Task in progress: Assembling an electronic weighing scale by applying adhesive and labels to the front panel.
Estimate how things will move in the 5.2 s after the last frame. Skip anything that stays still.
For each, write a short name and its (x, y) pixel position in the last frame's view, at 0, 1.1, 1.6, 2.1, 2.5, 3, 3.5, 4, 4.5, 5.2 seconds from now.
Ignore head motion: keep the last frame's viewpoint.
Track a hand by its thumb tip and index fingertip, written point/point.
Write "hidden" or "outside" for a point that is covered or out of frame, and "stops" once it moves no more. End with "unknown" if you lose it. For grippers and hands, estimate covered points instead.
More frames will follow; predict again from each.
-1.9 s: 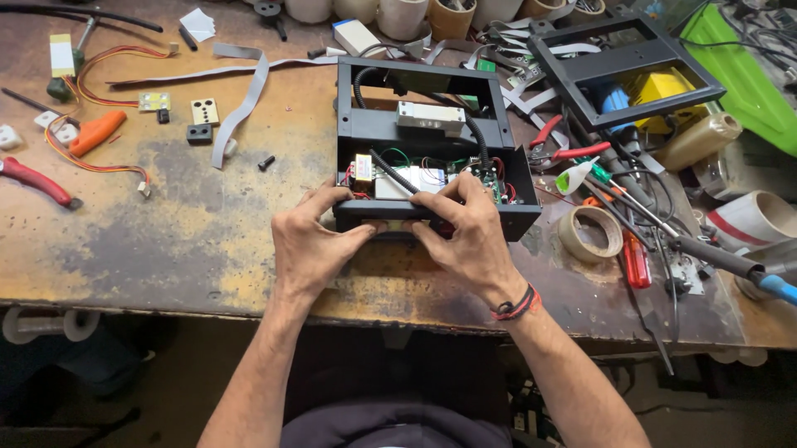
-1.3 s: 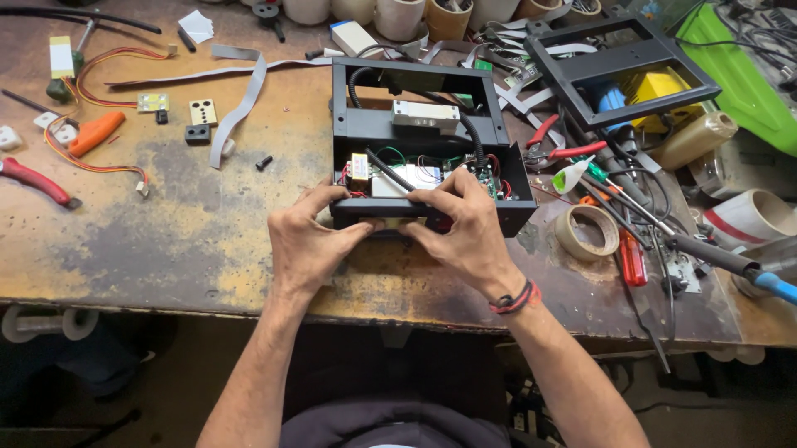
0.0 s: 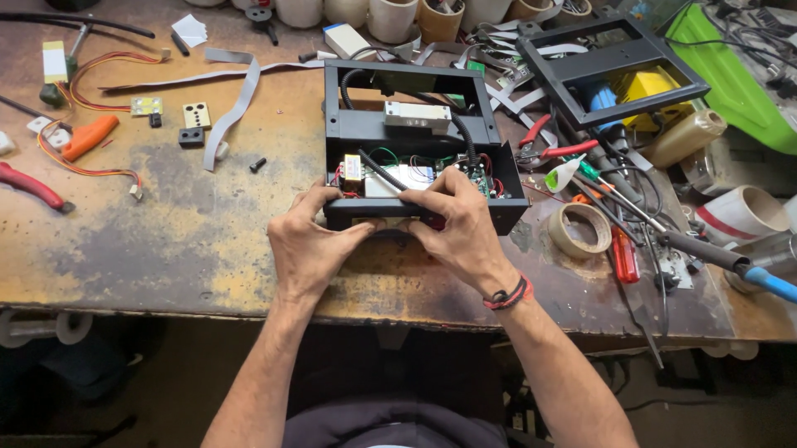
black open weighing scale chassis with red display: (417, 152) (418, 151) (418, 152) (413, 154) (415, 153) (415, 155) (416, 152) (401, 176) (398, 172) (404, 183)
left hand: (371, 222)/(342, 191) (366, 220)/(342, 193) (365, 218)/(345, 193) (367, 221)/(346, 195) (364, 220)/(346, 195) (362, 222)/(342, 194) (391, 221)/(345, 194) (374, 255)/(319, 203) (348, 269)/(278, 220) (298, 260)/(293, 237)
right hand: (406, 228)/(403, 193) (399, 227)/(403, 194) (398, 226)/(404, 193) (391, 234)/(403, 196) (392, 231)/(403, 197) (395, 238)/(408, 190) (444, 221)/(449, 199) (453, 243)/(454, 223) (537, 231)/(512, 219) (526, 228)/(500, 233)

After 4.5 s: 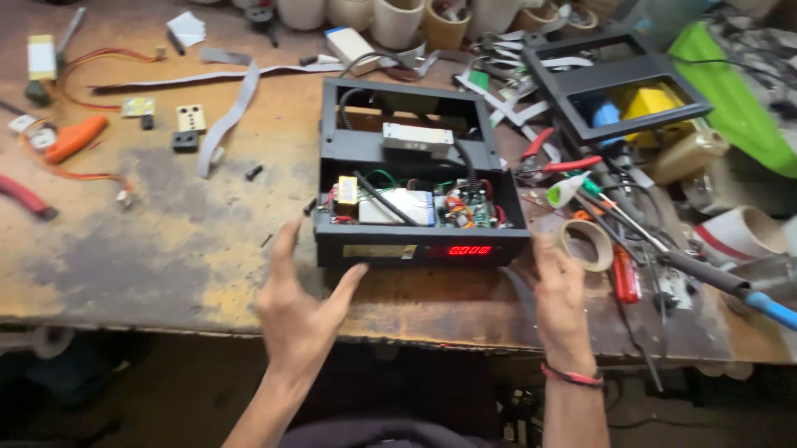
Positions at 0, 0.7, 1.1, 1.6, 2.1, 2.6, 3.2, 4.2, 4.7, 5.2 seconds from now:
black open weighing scale chassis with red display: (417, 173) (422, 184) (425, 184) (431, 212) (420, 209) (431, 198) (421, 203) (406, 202) stops
small red-handled cutting pliers: (545, 159) (545, 159) (545, 159) (545, 159) (545, 159) (564, 158) (513, 135) stops
left hand: (361, 270)/(294, 218) (310, 259)/(307, 235) (314, 216)/(311, 204) (327, 274)/(319, 248) (319, 256)/(313, 243) (367, 283)/(311, 235) (377, 293)/(310, 228) (408, 308)/(295, 237) (373, 301)/(299, 229) (379, 296)/(317, 226)
right hand: (553, 238)/(527, 225) (541, 234)/(513, 238) (536, 234)/(520, 252) (552, 284)/(533, 292) (545, 254)/(517, 272) (524, 191)/(515, 183) (577, 74)/(574, 90) (524, 252)/(531, 225) (534, 235)/(506, 258) (530, 236)/(496, 259)

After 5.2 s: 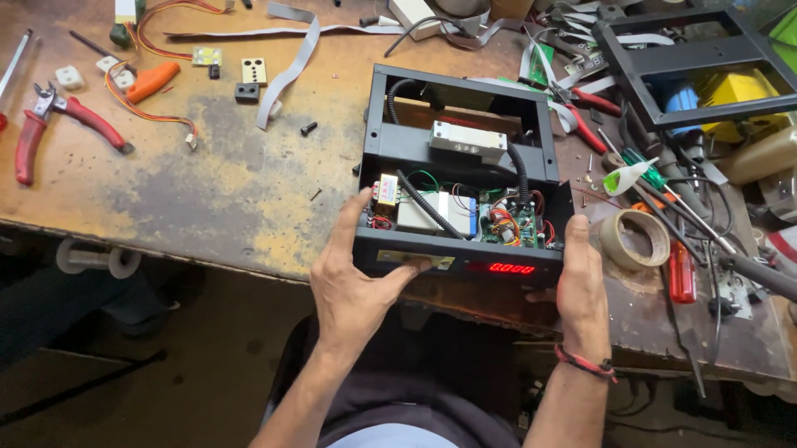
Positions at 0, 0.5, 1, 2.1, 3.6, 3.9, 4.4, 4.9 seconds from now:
left hand: (421, 262)/(369, 187) (384, 255)/(378, 221) (437, 262)/(381, 204) (405, 258)/(380, 212) (386, 253)/(380, 211) (429, 265)/(376, 191) (417, 257)/(378, 192) (386, 253)/(379, 190)

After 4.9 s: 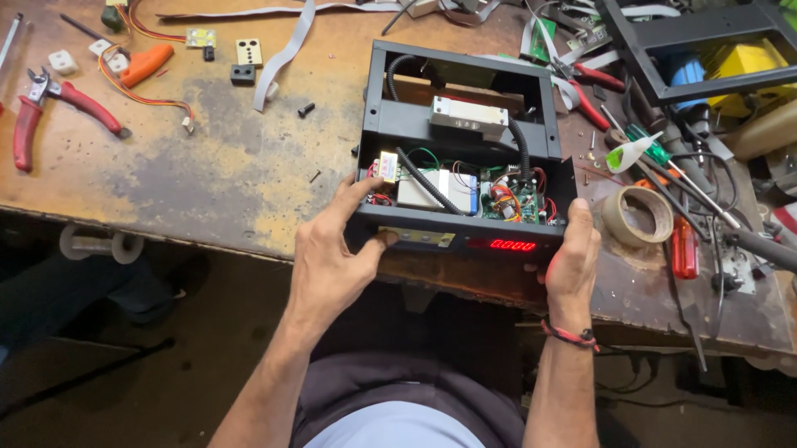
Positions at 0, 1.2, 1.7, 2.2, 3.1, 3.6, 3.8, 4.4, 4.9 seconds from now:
left hand: (383, 235)/(376, 172) (421, 237)/(373, 165) (383, 235)/(376, 176) (394, 237)/(372, 164) (397, 238)/(368, 164) (393, 243)/(370, 162) (378, 242)/(374, 169) (429, 254)/(363, 162) (411, 238)/(357, 158)

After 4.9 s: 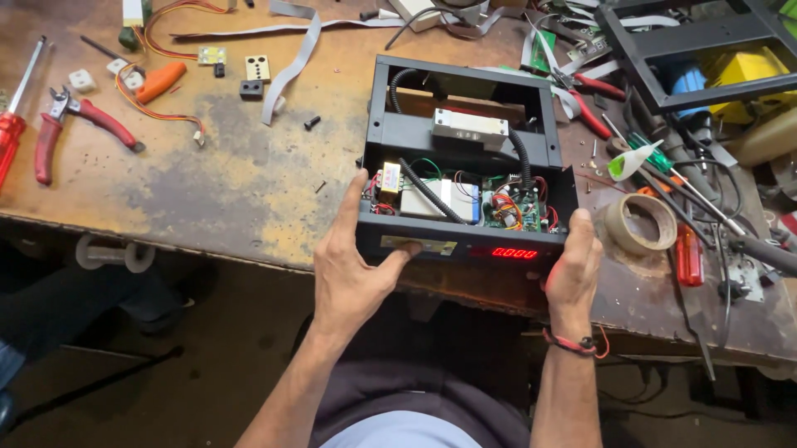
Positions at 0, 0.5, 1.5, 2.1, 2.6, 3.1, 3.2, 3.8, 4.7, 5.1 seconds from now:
left hand: (413, 246)/(358, 168) (386, 244)/(355, 165) (428, 250)/(358, 168) (388, 243)/(360, 168) (354, 295)/(328, 251) (397, 344)/(379, 300) (402, 348)/(381, 300) (385, 360)/(392, 348) (388, 240)/(352, 195) (385, 234)/(353, 192)
right hand: (590, 212)/(553, 235) (585, 208)/(554, 233) (587, 209)/(552, 235) (590, 210)/(549, 231) (592, 234)/(550, 253) (676, 254)/(626, 232) (657, 240)/(616, 231) (613, 229)/(575, 254) (600, 230)/(573, 267) (594, 228)/(568, 261)

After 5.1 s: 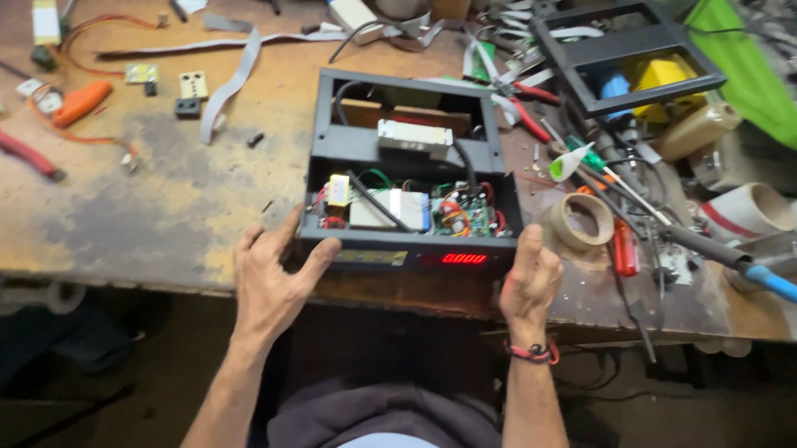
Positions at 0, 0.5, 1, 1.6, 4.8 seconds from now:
black open weighing scale chassis with red display: (411, 171) (415, 174) (417, 171) (411, 181) (422, 215)
left hand: (337, 246)/(303, 204) (328, 246)/(299, 213) (317, 224)/(306, 206) (318, 237)/(314, 235) (278, 364)/(265, 385)
right hand: (539, 226)/(519, 259) (549, 230)/(533, 267) (553, 229)/(529, 261) (526, 236)/(507, 230) unknown

